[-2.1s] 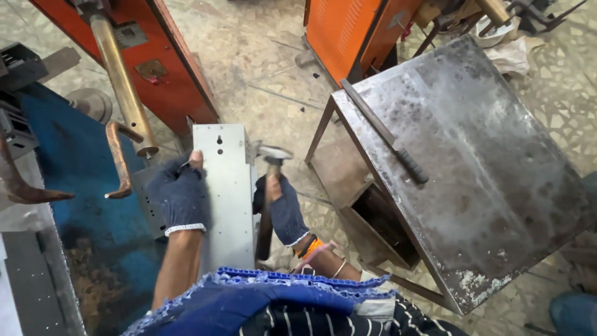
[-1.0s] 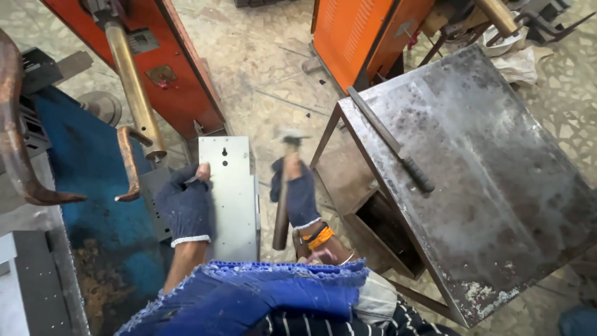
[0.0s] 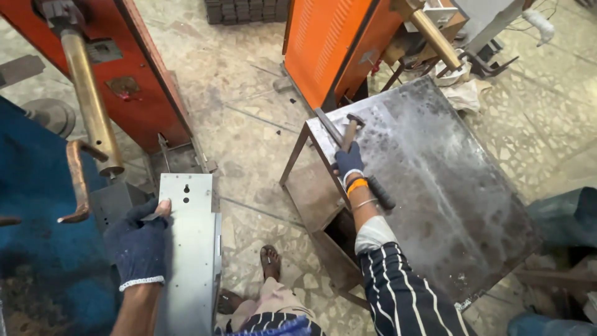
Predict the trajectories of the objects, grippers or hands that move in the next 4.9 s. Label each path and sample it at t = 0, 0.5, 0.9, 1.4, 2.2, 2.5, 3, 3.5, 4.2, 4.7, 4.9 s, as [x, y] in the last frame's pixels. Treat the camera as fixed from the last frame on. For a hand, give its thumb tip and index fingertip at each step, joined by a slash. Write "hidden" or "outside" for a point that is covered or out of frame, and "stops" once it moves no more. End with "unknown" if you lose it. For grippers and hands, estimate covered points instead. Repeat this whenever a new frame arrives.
hammer with wooden handle: [348, 137] [347, 150] stops
grey sheet-metal frame: [188, 261] [141, 312] [78, 329] [69, 304] [47, 279] [51, 281] [58, 291] outside outside outside outside
small flat metal strip: hidden [110, 260] [65, 240] [5, 213] [10, 206] [9, 212] [11, 223] [1, 217] [12, 196] [7, 196] [11, 203]
left hand: [166, 205]/[156, 204] [123, 243]/[118, 245] [31, 234]/[36, 249] [25, 200]/[26, 211] [34, 193]/[33, 205] [32, 197]/[32, 205] [26, 207]/[29, 216] [27, 205]/[19, 217] [40, 188]/[31, 197] [39, 190]/[30, 195] [41, 196]/[30, 201]
right hand: [336, 151]/[344, 141] [253, 206]/[257, 184] [108, 282]/[114, 197] [91, 254]/[101, 169] [72, 267]/[108, 176] [79, 267]/[108, 177] [76, 264]/[90, 252] [93, 225]/[98, 205] [103, 215]/[96, 205] [95, 219]/[91, 208] [104, 232]/[95, 213]

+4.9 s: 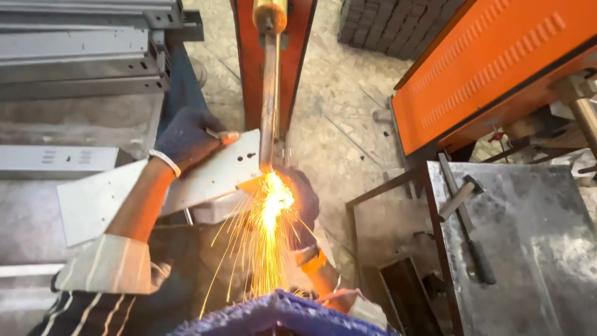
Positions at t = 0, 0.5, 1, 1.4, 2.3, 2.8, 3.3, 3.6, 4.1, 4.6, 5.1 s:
hammer with wooden handle: [458, 199] [458, 199] [458, 199] [458, 199] [458, 199] [475, 193] [474, 193] [475, 191] [478, 201] [472, 197] [472, 197]
grey sheet-metal frame: [177, 189] [187, 228] [214, 279] [295, 261] outside outside outside outside [590, 203] stops
small flat metal strip: [214, 134] [205, 156] [255, 240] [309, 229] [446, 198] [486, 196] [498, 204] [491, 208] [451, 208] [283, 213] [123, 217]
left hand: [236, 138]/[222, 138] [233, 153]/[214, 167] [286, 235]/[269, 236] [339, 229]/[326, 234] [477, 198]/[470, 199] [514, 200]/[504, 208] [525, 206]/[513, 215] [515, 213]/[506, 216] [469, 210]/[465, 217] [284, 211]/[284, 221] [133, 202]/[118, 204]
right hand: [275, 188]/[279, 170] [293, 218]/[291, 176] [299, 256]/[294, 239] [347, 296]/[356, 290] outside outside outside outside [517, 198]/[545, 181] [324, 212]/[323, 201] [241, 232]/[243, 221]

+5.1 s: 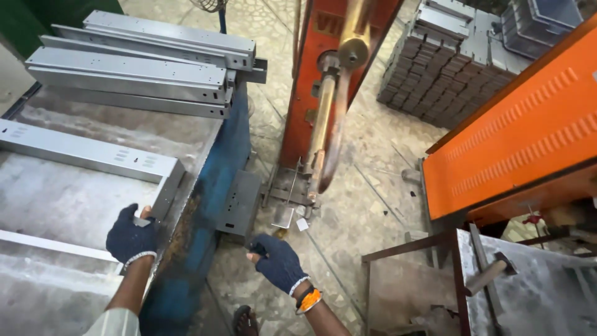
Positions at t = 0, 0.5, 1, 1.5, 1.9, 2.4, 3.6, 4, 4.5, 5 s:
grey sheet-metal frame: [70, 196] [76, 197] [182, 233] [339, 269] [399, 301] [349, 257] [327, 239] [326, 238] [327, 236] [329, 241]
small flat metal strip: [142, 222] [221, 237] [304, 252] [353, 277] [352, 326] [319, 280] [279, 172] [282, 171] [288, 166] hidden
left hand: [153, 209]/[140, 209] [161, 211]/[152, 210] [309, 253]/[302, 242] [370, 279]/[365, 275] [381, 320]/[377, 322] [343, 271]/[339, 277] [273, 181]/[270, 162] [288, 172]/[293, 162] [297, 163]/[301, 149] [298, 164]/[300, 154]
right hand: [250, 256]/[254, 245] [271, 252]/[271, 243] [307, 224]/[299, 220] [376, 240]/[361, 228] [385, 272]/[362, 249] [347, 219]/[332, 213] [312, 233]/[336, 173] stops

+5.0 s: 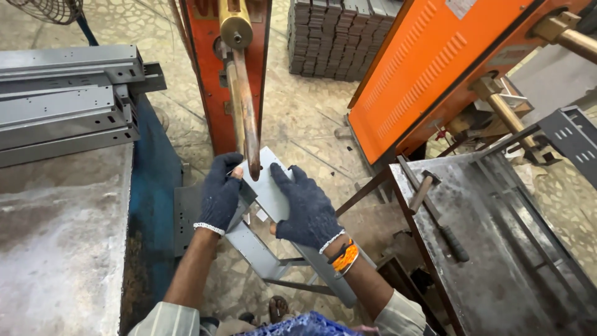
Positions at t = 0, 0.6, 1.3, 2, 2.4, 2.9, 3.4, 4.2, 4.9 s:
grey sheet-metal frame: [291, 226] [293, 229] [305, 229] [302, 227] [299, 227] [306, 228] [307, 230] [307, 228] [305, 216]
left hand: [240, 168]/[238, 158] [240, 175]/[245, 159] [239, 182]/[241, 171] [241, 182]/[244, 170] [239, 183]/[240, 168] [266, 189]/[239, 171] [262, 194]/[242, 172] [264, 193]/[240, 171] [265, 189]/[233, 167]

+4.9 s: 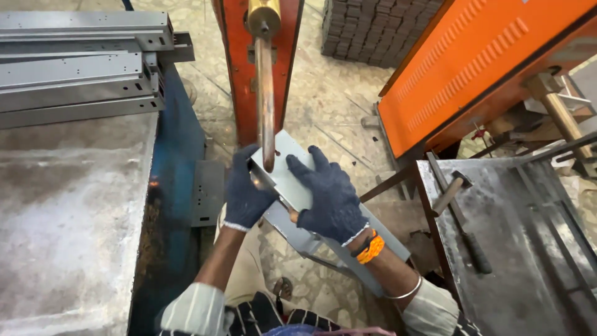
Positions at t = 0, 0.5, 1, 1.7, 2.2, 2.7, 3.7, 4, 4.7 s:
grey sheet-metal frame: [322, 210] [341, 191] [341, 184] [310, 226] [295, 238] [331, 278] [268, 264] [271, 263] [259, 273]
small flat metal strip: hidden hidden hidden hidden hidden hidden [202, 198] [231, 197] hidden
left hand: [284, 175]/[255, 149] [293, 188]/[259, 162] [292, 189]/[257, 165] [288, 193]/[264, 158] [281, 213]/[266, 174] [249, 237]/[250, 223] [190, 212]/[200, 218] [219, 215]/[224, 217] [282, 259]/[282, 245]
right hand: [296, 215]/[289, 158] [320, 209]/[295, 159] [319, 202]/[295, 156] [298, 224]/[307, 165] [284, 228]/[326, 170] [289, 275]/[319, 204] [309, 305]/[360, 204] [361, 274]/[383, 201] [302, 271]/[311, 249]

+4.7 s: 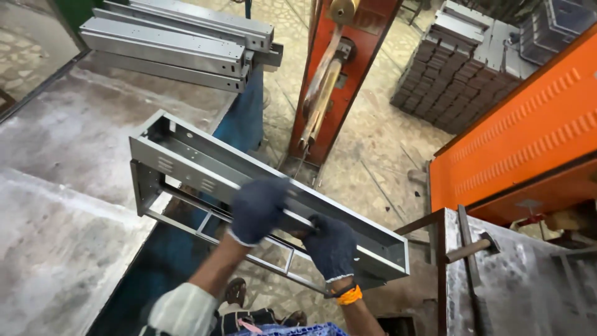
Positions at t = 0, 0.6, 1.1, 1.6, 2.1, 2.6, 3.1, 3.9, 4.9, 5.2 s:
grey sheet-metal frame: [261, 210] [255, 208] [219, 253] [234, 214] [245, 182] [250, 180] [251, 174] [256, 175] stops
small flat metal strip: hidden hidden [247, 182] [240, 155] [253, 120] [254, 121] [264, 165] [322, 142] hidden hidden
left hand: [283, 200]/[287, 186] [185, 145]/[192, 154] [232, 187]/[232, 201] [224, 159]/[226, 171] [239, 125]/[245, 138] [240, 125]/[247, 139] [248, 160]/[255, 165] [275, 147]/[271, 125] [277, 145]/[273, 125] [278, 148]/[274, 129]
right hand: [296, 231]/[310, 219] [330, 243]/[345, 241] [310, 238]/[304, 223] [287, 195]/[307, 163] [282, 166]/[313, 126] [284, 165]/[310, 127] [267, 173]/[282, 159] [327, 147]/[325, 139] [308, 141]/[312, 122] [288, 151]/[312, 128]

